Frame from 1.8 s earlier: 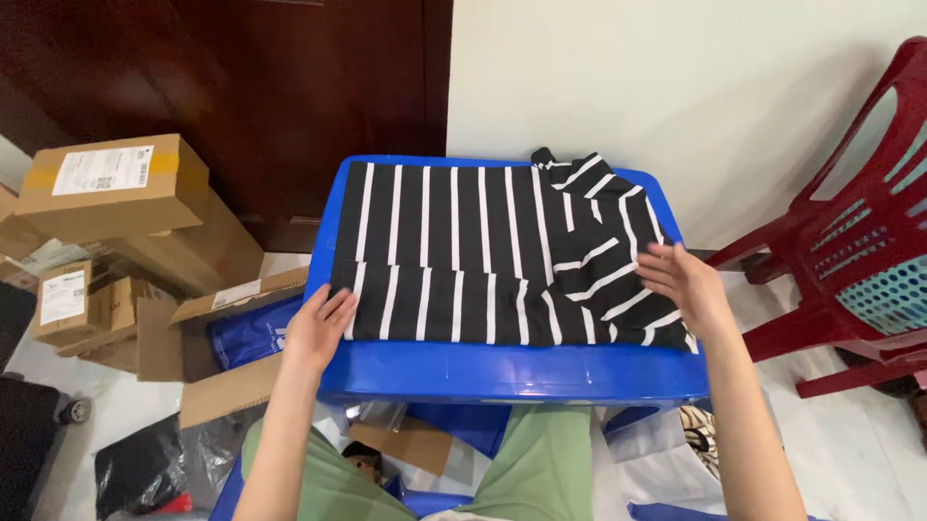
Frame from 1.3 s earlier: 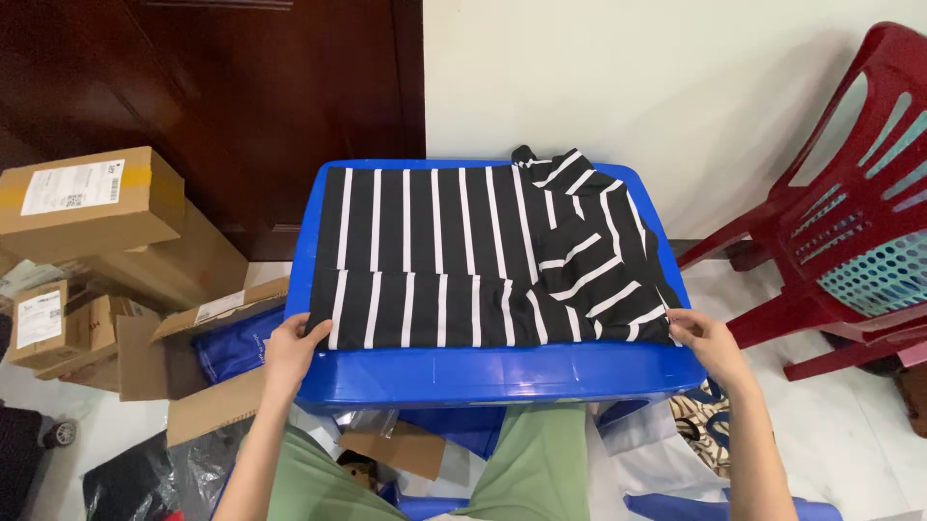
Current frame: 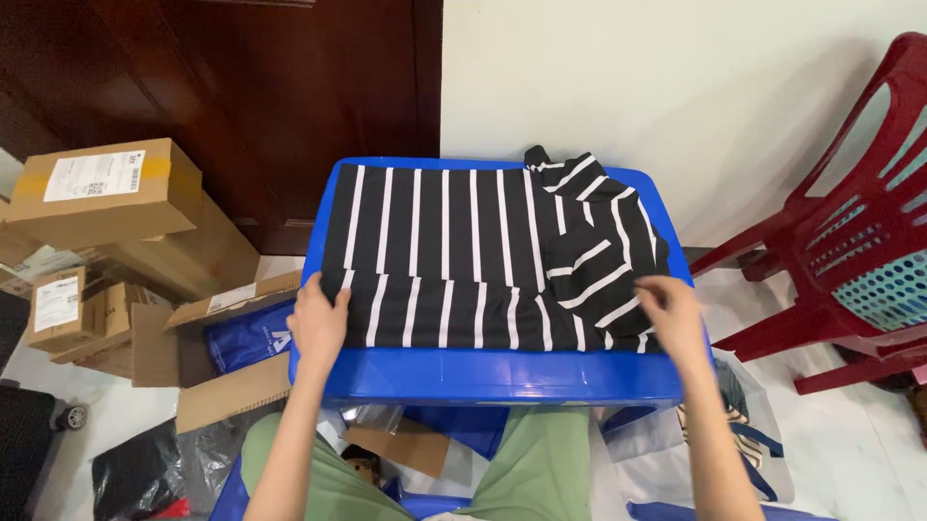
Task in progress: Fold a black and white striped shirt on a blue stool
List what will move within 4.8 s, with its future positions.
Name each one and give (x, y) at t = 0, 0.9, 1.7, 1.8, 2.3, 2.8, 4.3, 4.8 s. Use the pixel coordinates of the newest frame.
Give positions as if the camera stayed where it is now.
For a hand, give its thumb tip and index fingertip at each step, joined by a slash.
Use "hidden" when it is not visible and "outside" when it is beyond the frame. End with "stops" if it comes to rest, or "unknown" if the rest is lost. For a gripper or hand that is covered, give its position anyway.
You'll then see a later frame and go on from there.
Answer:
left hand: (342, 291)/(318, 279) (339, 276)/(331, 279) (408, 279)/(412, 272) (434, 285)/(441, 277) (481, 327)/(481, 295) (460, 324)/(461, 300) (556, 325)/(557, 294) (442, 330)/(432, 297)
right hand: (638, 296)/(637, 286) (568, 267)/(571, 279) (581, 261)/(574, 274) (587, 271)/(579, 274) (608, 304)/(619, 281) (569, 271)/(570, 266) (570, 292)/(575, 260) (637, 300)/(648, 276)

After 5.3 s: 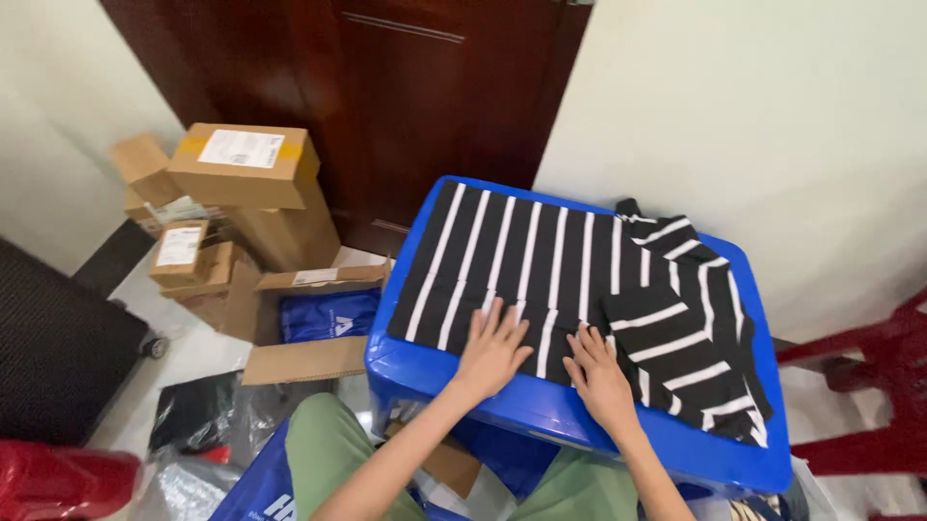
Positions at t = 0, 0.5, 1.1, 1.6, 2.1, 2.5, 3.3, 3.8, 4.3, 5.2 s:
black and white striped shirt: (577, 301) (585, 300) (582, 298) (582, 298) (573, 300) (575, 300) (575, 311) (575, 311) (575, 311) (561, 330)
left hand: (528, 348)/(523, 320) (439, 279)/(438, 274) (527, 337)/(535, 318) (441, 311)/(428, 279) (401, 323)/(385, 309) (404, 324)/(387, 305) (406, 341)/(402, 304) (540, 364)/(544, 333) (514, 332)/(508, 303) (460, 299)/(441, 275)
right hand: (566, 360)/(568, 335) (569, 359)/(576, 328) (543, 350)/(548, 320) (610, 360)/(616, 333) (753, 408)/(773, 409) (737, 405)/(758, 418) (746, 425)/(769, 412) (673, 387)/(682, 362) (667, 369)/(683, 346) (659, 234)/(660, 224)

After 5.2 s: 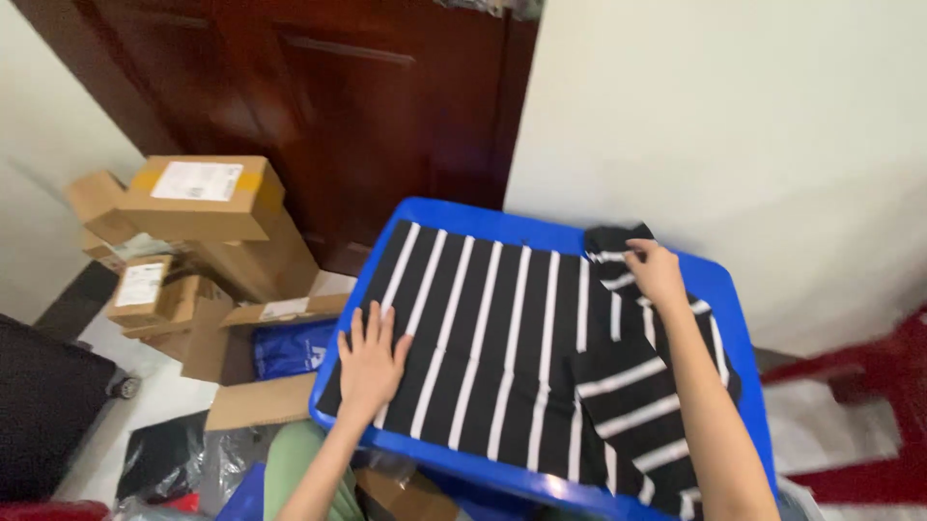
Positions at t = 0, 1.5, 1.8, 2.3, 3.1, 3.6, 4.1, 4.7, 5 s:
black and white striped shirt: (529, 359) (529, 366) (533, 371) (527, 370) (526, 373) (523, 378) (516, 378) (509, 371) (512, 368)
left hand: (409, 337)/(391, 311) (391, 288)/(395, 288) (385, 298)/(393, 291) (381, 298)/(382, 289) (375, 299)/(377, 290) (397, 300)/(407, 300) (388, 300)/(398, 301) (525, 386)/(544, 376) (570, 378)/(587, 351)
right hand: (626, 254)/(627, 243) (666, 420)/(652, 411) (670, 438)/(643, 418) (682, 333)/(695, 351) (670, 356)/(697, 349) (589, 403)/(601, 382) (664, 387)/(658, 372) (684, 367)/(685, 373) (688, 347)/(701, 352)

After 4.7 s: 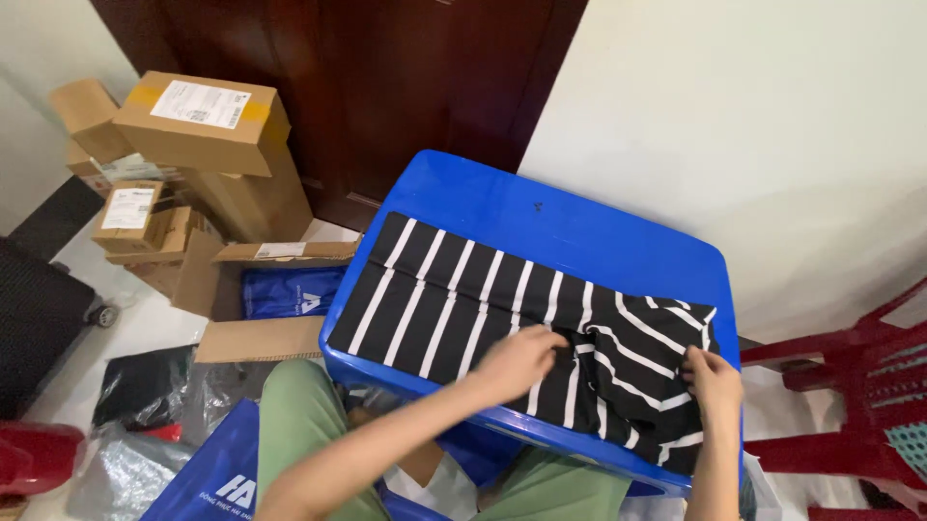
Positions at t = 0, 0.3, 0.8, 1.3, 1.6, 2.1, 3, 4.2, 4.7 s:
left hand: (544, 351)/(563, 343) (585, 348)/(605, 323) (615, 378)/(625, 364) (605, 351)/(603, 341) (550, 308)/(545, 277) (464, 263)/(438, 234) (439, 268)/(430, 241) (421, 263)/(411, 236) (424, 263)/(413, 236)
right hand: (692, 347)/(690, 353) (690, 329)/(699, 336) (669, 368)/(686, 360) (678, 356)/(681, 341) (619, 320)/(631, 298) (634, 321)/(660, 304) (571, 326)/(576, 304) (662, 320)/(684, 300) (707, 324)/(724, 317)

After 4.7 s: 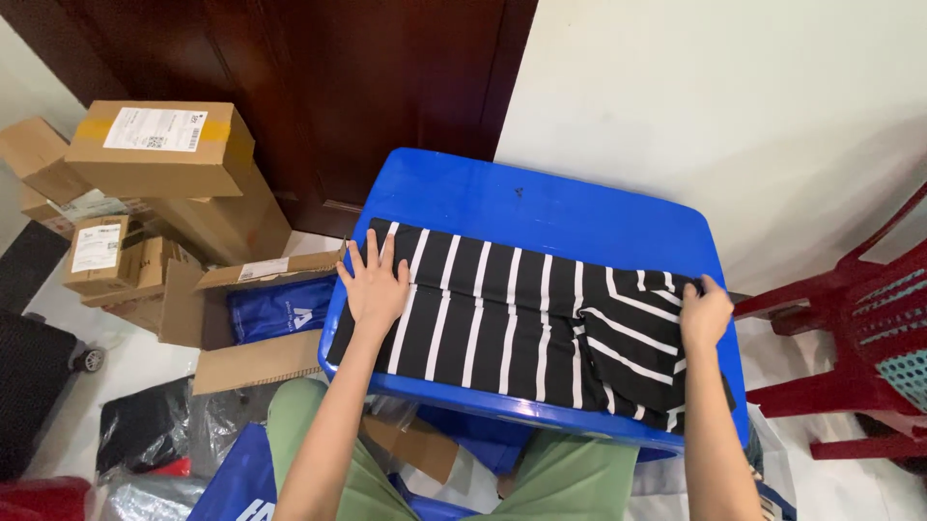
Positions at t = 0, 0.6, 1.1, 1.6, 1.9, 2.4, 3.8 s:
black and white striped shirt: (529, 323) (530, 332) (530, 332) (530, 332) (530, 332) (531, 335) (591, 346)
left hand: (403, 263)/(389, 237) (401, 265)/(388, 238) (400, 264)/(386, 239) (504, 326)/(500, 288) (451, 311)/(444, 275) (343, 351)/(330, 325) (542, 394)/(549, 379)
right hand: (685, 285)/(700, 275) (623, 310)/(635, 287) (615, 328)/(629, 296) (559, 341)/(570, 306) (549, 350)/(554, 315) (476, 278)/(465, 264) (567, 265)/(552, 258)

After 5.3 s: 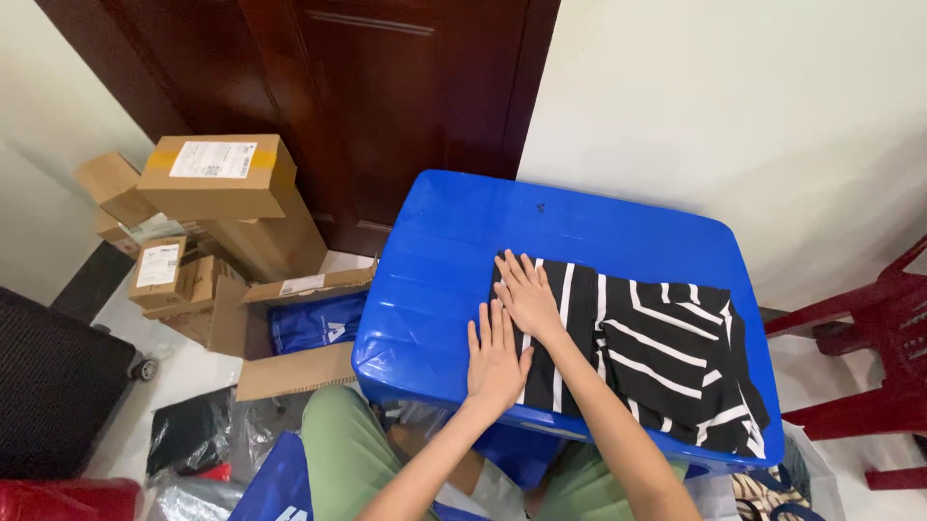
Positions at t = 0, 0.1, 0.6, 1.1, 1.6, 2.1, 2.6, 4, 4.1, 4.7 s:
black and white striped shirt: (620, 352) (620, 352) (620, 352) (617, 345) (620, 345) (620, 345) (603, 352) (547, 338) (550, 337) (519, 327)
left hand: (530, 348)/(505, 313) (530, 349)/(505, 312) (583, 391)/(567, 351) (575, 405)/(581, 370) (603, 415)/(605, 380) (602, 455)/(608, 398) (727, 460)/(750, 442) (494, 379)/(484, 364) (494, 382)/(478, 360) (444, 302)/(445, 285)
right hand: (497, 288)/(496, 260) (496, 285)/(496, 258) (562, 287)/(566, 265) (576, 289)/(597, 273) (589, 291)/(609, 264) (553, 291)/(557, 265) (710, 311)/(743, 305) (556, 285)/(554, 272) (554, 301)/(556, 276) (577, 331)/(592, 315)

